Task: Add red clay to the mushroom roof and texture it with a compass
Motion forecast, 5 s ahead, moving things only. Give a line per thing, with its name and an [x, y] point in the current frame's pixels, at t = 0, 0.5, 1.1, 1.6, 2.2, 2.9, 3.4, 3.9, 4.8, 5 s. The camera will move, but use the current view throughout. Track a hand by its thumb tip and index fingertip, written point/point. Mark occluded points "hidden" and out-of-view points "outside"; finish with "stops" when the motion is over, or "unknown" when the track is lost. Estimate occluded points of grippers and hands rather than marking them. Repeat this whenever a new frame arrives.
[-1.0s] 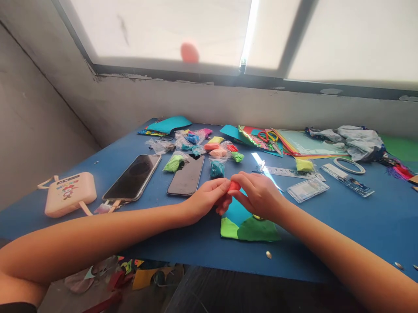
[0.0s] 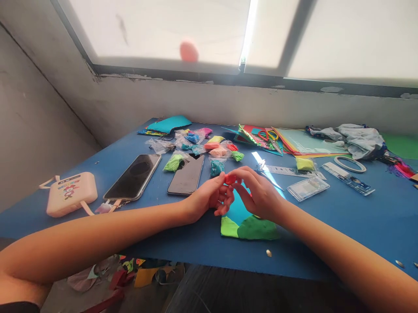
left hand: [233, 171]/[231, 191] [237, 179]/[230, 191] [235, 179]/[229, 190] [235, 180]/[228, 192] [236, 180]/[225, 196] [234, 175]/[224, 195] [231, 172]/[221, 193] [228, 174]/[223, 183] [234, 181]/[230, 181] [227, 178]/[226, 181]
right hand: [234, 184]/[228, 180] [232, 184]/[237, 185] [236, 183]/[241, 191] [231, 189]/[235, 184] [230, 184]/[236, 187] [230, 180]/[233, 183] [226, 183]/[231, 173] [235, 173]/[235, 170] [234, 179]/[231, 180] [232, 181]/[232, 184]

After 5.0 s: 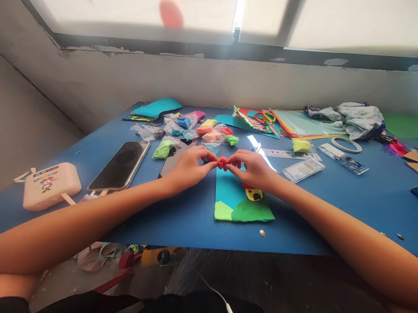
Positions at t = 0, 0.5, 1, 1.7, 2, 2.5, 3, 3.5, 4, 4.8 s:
left hand: [220, 162]/[219, 166] [221, 164]/[221, 168] [220, 166]/[217, 167] [217, 170]/[218, 170] [217, 170]/[217, 170] [215, 166]/[215, 168] [217, 169]/[221, 170] [217, 169]/[218, 171] [217, 166]/[216, 169] [220, 164]/[218, 168]

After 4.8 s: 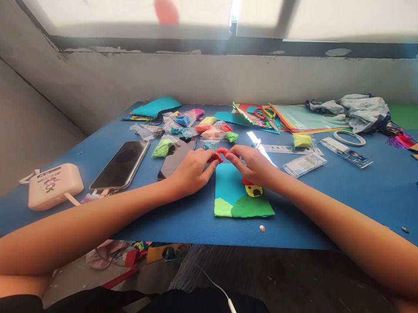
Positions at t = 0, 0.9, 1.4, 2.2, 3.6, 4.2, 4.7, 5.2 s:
small red clay piece: [221, 152] [219, 158] [221, 161] [223, 168] [223, 180] [226, 178] hidden hidden
left hand: [218, 161]/[217, 165] [224, 164]/[215, 174] [228, 165]/[214, 181] [226, 161]/[216, 177] [233, 188]/[214, 197] [232, 179]/[221, 196] [228, 168]/[215, 190] [227, 175]/[213, 193]
right hand: [225, 156]/[230, 164] [218, 175]/[224, 160] [218, 175]/[223, 163] [219, 177]/[229, 171] [215, 199]/[240, 181] [218, 185]/[236, 183] [244, 152]/[221, 142] [228, 159]/[247, 176]

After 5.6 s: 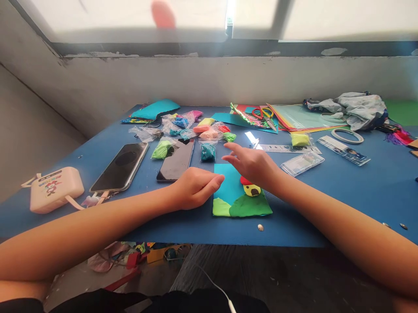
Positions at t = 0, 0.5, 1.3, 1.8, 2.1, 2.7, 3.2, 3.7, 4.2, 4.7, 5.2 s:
small red clay piece: hidden hidden [235, 166] [237, 158] [231, 160] [220, 164] [224, 163] [224, 163] [221, 166] [219, 163] [216, 161]
left hand: [223, 179]/[208, 195] [225, 182]/[206, 196] [225, 182]/[207, 197] [226, 184]/[207, 197] [226, 190]/[207, 202] [228, 204]/[211, 213] [217, 172]/[224, 168] [219, 177]/[226, 169] [218, 178]/[224, 179] [214, 161]/[215, 156] [226, 161]/[220, 172]
right hand: [227, 158]/[227, 153] [236, 155]/[218, 152] [221, 165]/[234, 166] [222, 163]/[233, 160] [227, 159]/[218, 148] [223, 169]/[219, 163] [222, 168]/[219, 167] [235, 164]/[223, 165] [228, 167]/[218, 166] [219, 168]/[215, 164] [218, 165]/[212, 157]

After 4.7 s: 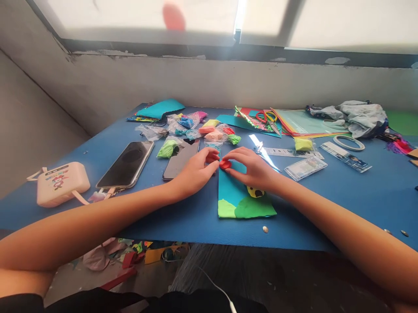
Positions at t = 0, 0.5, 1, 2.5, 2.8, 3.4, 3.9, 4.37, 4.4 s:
small red clay piece: [225, 164] [224, 162] [226, 162] [228, 172] [228, 174] [225, 157] [224, 162] [224, 157] [223, 157]
teal card with clay mushroom house picture: [244, 192] [242, 194] [239, 197] [232, 207] [231, 207] [224, 189] [223, 193] [225, 190] [225, 190]
left hand: [221, 162]/[222, 157] [235, 163]/[227, 173] [235, 163]/[229, 173] [230, 173]/[225, 181] [228, 176]/[226, 181] [226, 160]/[223, 153] [225, 162]/[227, 161] [222, 158]/[226, 157] [222, 159]/[226, 156]
right hand: [226, 169]/[222, 165] [225, 166]/[219, 158] [230, 162]/[224, 160] [224, 169]/[226, 175] [223, 167]/[227, 177] [229, 158]/[221, 149] [231, 160]/[219, 160] [225, 159]/[217, 155] [225, 158]/[218, 154]

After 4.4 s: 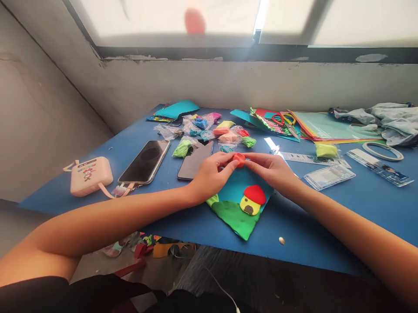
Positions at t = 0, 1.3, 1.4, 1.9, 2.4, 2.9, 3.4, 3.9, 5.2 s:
small red clay piece: [238, 160] [241, 168] [241, 167] [242, 165] [241, 165] [239, 166] [240, 167] [237, 166] [237, 166]
teal card with clay mushroom house picture: [239, 194] [246, 207] [246, 206] [246, 201] [246, 201] [246, 201] [246, 201] [259, 195] [260, 188]
left hand: [238, 162]/[241, 159] [237, 182]/[247, 169] [237, 182]/[246, 169] [194, 143]/[204, 134] [221, 166]/[231, 171] [193, 143]/[200, 144] [199, 140]/[205, 146] [235, 172]/[238, 177] [242, 164]/[242, 173]
right hand: [241, 161]/[233, 157] [240, 161]/[237, 168] [241, 160]/[237, 166] [246, 155]/[239, 163] [241, 167]/[237, 160] [241, 170]/[236, 165] [241, 171]/[236, 164] [242, 169]/[232, 162] [241, 169]/[236, 163]

